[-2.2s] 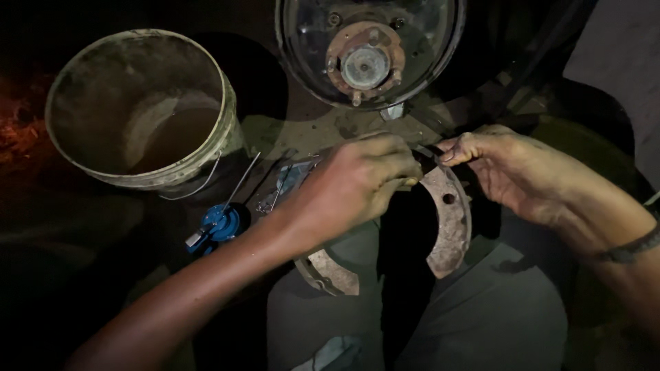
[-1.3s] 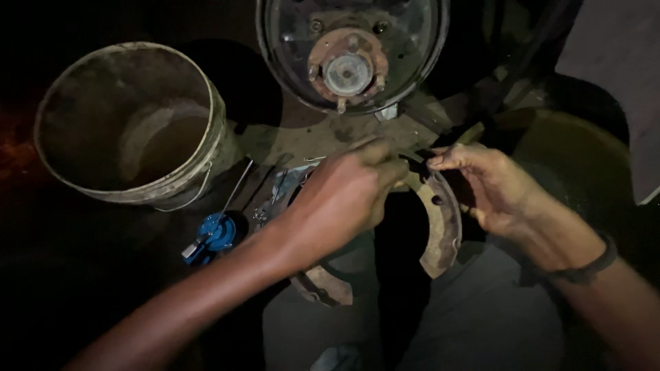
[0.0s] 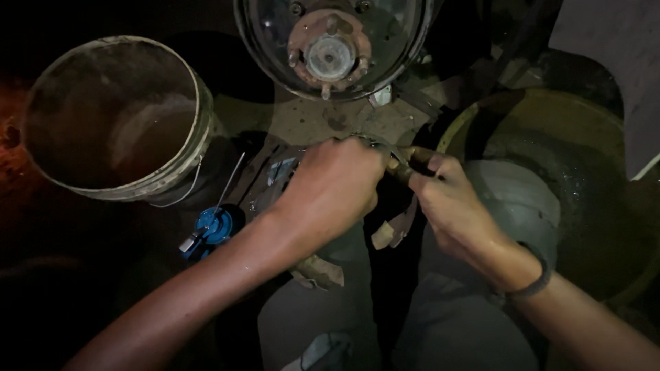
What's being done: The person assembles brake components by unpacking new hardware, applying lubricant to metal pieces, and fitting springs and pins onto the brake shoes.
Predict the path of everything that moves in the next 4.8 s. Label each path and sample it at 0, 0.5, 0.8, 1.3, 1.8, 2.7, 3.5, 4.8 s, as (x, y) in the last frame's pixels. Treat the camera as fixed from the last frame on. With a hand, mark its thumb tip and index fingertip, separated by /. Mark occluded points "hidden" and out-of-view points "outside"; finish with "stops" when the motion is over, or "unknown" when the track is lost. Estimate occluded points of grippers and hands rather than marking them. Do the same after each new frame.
curved brake shoe with lever: (406, 206) (403, 207) (400, 193) (408, 201) (396, 198) (403, 184) (393, 162) (416, 186)
curved brake shoe: (307, 268) (307, 268) (307, 268) (310, 232) (316, 214) (330, 228) (287, 205) (321, 247)
left hand: (365, 183)/(365, 175) (365, 179)/(362, 172) (360, 181)/(360, 173) (378, 164)/(372, 148) (372, 157)/(371, 142) (360, 156)/(357, 153) (360, 190)/(354, 174) (334, 187)/(353, 160)
right hand: (400, 171)/(391, 165) (404, 159)/(404, 144) (408, 173)/(398, 150) (399, 156)/(394, 137) (401, 159)/(384, 144) (404, 158)/(393, 143) (396, 157)/(405, 125) (423, 138)/(409, 153)

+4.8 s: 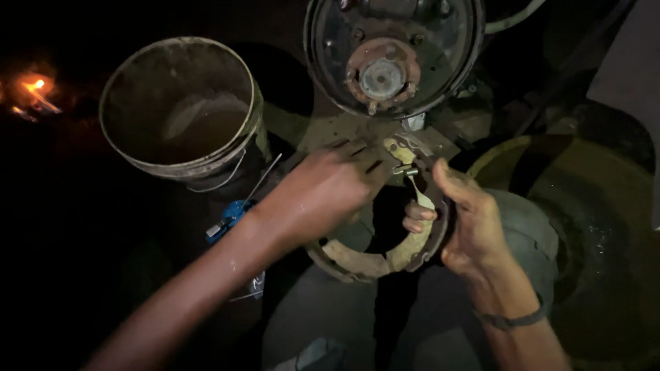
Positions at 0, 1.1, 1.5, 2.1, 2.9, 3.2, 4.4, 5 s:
curved brake shoe with lever: (428, 206) (411, 210) (410, 211) (419, 216) (437, 210) (445, 225) (488, 216) (489, 222)
curved brake shoe: (328, 250) (303, 236) (307, 239) (321, 263) (316, 232) (322, 240) (344, 259) (344, 259)
long silver return spring: hidden (341, 164) (347, 160) (364, 181) (365, 137) (393, 149) (455, 149) (466, 140)
flat metal adjuster strut: (397, 171) (362, 185) (362, 187) (357, 193) (363, 184) (374, 192) (418, 208) (422, 215)
left hand: (351, 195)/(373, 174) (342, 177)/(345, 170) (339, 178)/(329, 167) (305, 185)/(319, 159) (331, 163)/(340, 120) (345, 168)/(363, 137) (398, 148)/(433, 129) (442, 136)/(449, 123)
right hand: (441, 163)/(426, 175) (414, 160)/(395, 177) (412, 156)/(397, 177) (410, 154)/(400, 183) (406, 181)/(411, 185) (415, 190)/(416, 192) (466, 181)/(465, 183) (471, 182)/(467, 185)

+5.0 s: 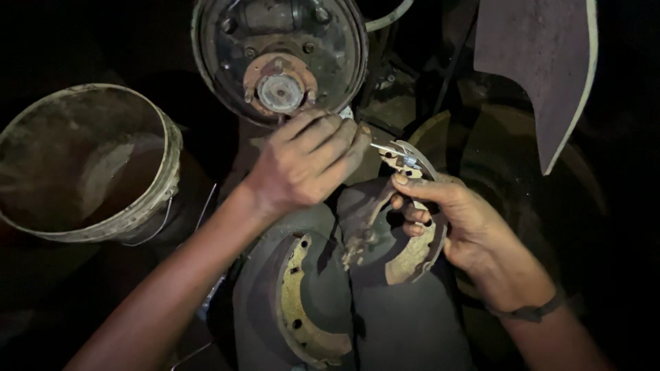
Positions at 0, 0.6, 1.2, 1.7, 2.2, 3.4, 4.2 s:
curved brake shoe with lever: (426, 216) (431, 213) (435, 209) (447, 215) (452, 218) (480, 232) (493, 228)
curved brake shoe: (291, 304) (291, 304) (291, 304) (291, 304) (291, 304) (271, 257) (341, 203)
long silver return spring: (382, 147) (379, 149) (394, 162) (390, 165) (400, 173) (411, 178) (424, 170)
flat metal adjuster strut: (365, 227) (380, 226) (381, 218) (396, 180) (398, 184) (398, 200) (421, 212)
left hand: (358, 149)/(361, 135) (333, 154)/(355, 143) (384, 209)/(382, 175) (365, 195)/(378, 179) (356, 196)/(383, 182) (270, 228)/(268, 195) (376, 168)/(383, 162)
right hand: (400, 182)/(397, 186) (407, 182)/(406, 184) (418, 176)/(416, 177) (453, 152)/(416, 173) (432, 187)/(424, 192) (455, 184)/(445, 192) (474, 183)/(458, 191)

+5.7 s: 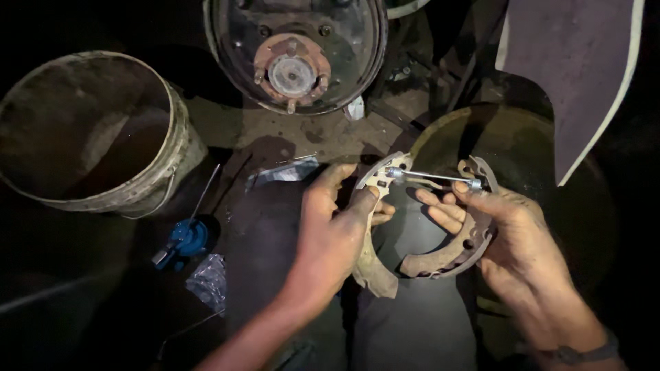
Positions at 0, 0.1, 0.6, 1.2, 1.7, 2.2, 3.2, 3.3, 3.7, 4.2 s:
curved brake shoe with lever: (474, 229) (477, 230) (485, 240) (475, 254) (492, 268) (491, 265) (468, 204) (460, 200) (444, 190) (391, 104)
curved brake shoe: (364, 222) (365, 220) (366, 217) (373, 214) (372, 208) (370, 210) (316, 190) (322, 190) (334, 177) (260, 78)
long silver return spring: (433, 177) (434, 178) (440, 183) (425, 176) (443, 187) (442, 191) (405, 159) (410, 155) (402, 138) (346, 53)
flat metal adjuster strut: (425, 183) (426, 184) (432, 189) hidden hidden hidden hidden hidden (400, 145) hidden
left hand: (376, 188)/(373, 171) (377, 186)/(379, 172) (380, 185)/(388, 174) (384, 180)/(389, 169) (398, 175)/(389, 157) (396, 180)/(405, 173) (330, 166)/(339, 133) (339, 165)/(349, 135) (343, 131)/(348, 141) (277, 62)/(269, 50)
right hand: (467, 188)/(452, 191) (469, 192)/(455, 195) (475, 208)/(468, 201) (413, 201)/(438, 179) (455, 210)/(449, 191) (448, 208)/(456, 183) (494, 153)/(466, 137) (500, 146)/(461, 138) (478, 130)/(438, 146) (408, 15)/(392, 55)

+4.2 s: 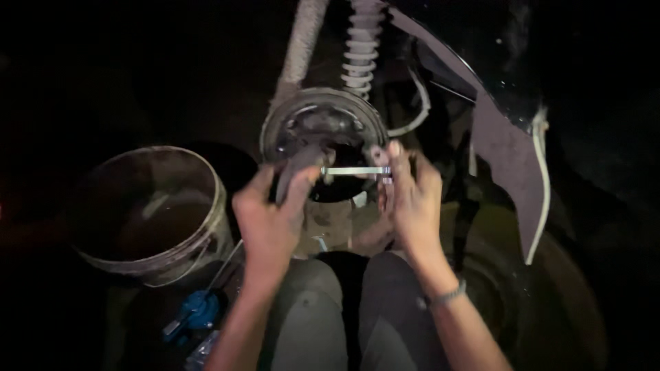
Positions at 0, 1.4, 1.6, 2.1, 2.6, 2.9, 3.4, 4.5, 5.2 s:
curved brake shoe with lever: (387, 204) (335, 155) (334, 157) (331, 163) (332, 168) (318, 158) stops
curved brake shoe: (299, 185) (270, 166) (268, 165) (276, 163) (278, 165) (282, 153) (295, 155) (282, 159) (276, 142)
long silver return spring: (355, 170) (313, 146) (314, 146) (318, 149) (321, 149) (322, 142) (321, 142) (322, 143) (311, 131)
left hand: (309, 174)/(302, 166) (275, 145)/(268, 149) (275, 142)/(269, 146) (281, 142)/(274, 144) (284, 143)/(269, 140) (288, 136)/(275, 135) (287, 138)/(278, 142) (257, 145)/(262, 140) (236, 147)/(241, 140)
right hand: (395, 150)/(386, 172) (353, 133)/(351, 146) (352, 136)/(350, 146) (353, 139)/(353, 151) (356, 140)/(354, 153) (368, 199)/(358, 202) (325, 200)/(322, 199) (270, 136)/(280, 98) (283, 133)/(290, 91)

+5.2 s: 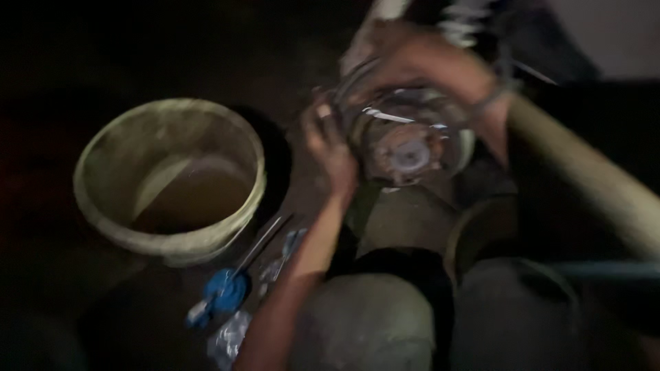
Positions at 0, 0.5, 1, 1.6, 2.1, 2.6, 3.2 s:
curved brake shoe: (353, 126) (351, 139) (350, 140) (349, 140) (343, 138) (327, 131) (348, 154)
long silver return spring: (400, 120) (397, 135) (397, 133) (396, 136) (389, 132) (376, 125) (393, 140)
left hand: (311, 125)/(313, 117) (352, 150)/(341, 140) (350, 144)/(343, 141) (347, 142)/(340, 144) (338, 139)/(327, 135) (298, 114)/(277, 85) (307, 152)/(293, 134)
right hand: (363, 117)/(375, 67) (361, 115)/(371, 77) (360, 116)/(363, 69) (359, 118)/(356, 78) (343, 133)/(342, 79) (338, 130)/(336, 63) (349, 135)/(360, 71)

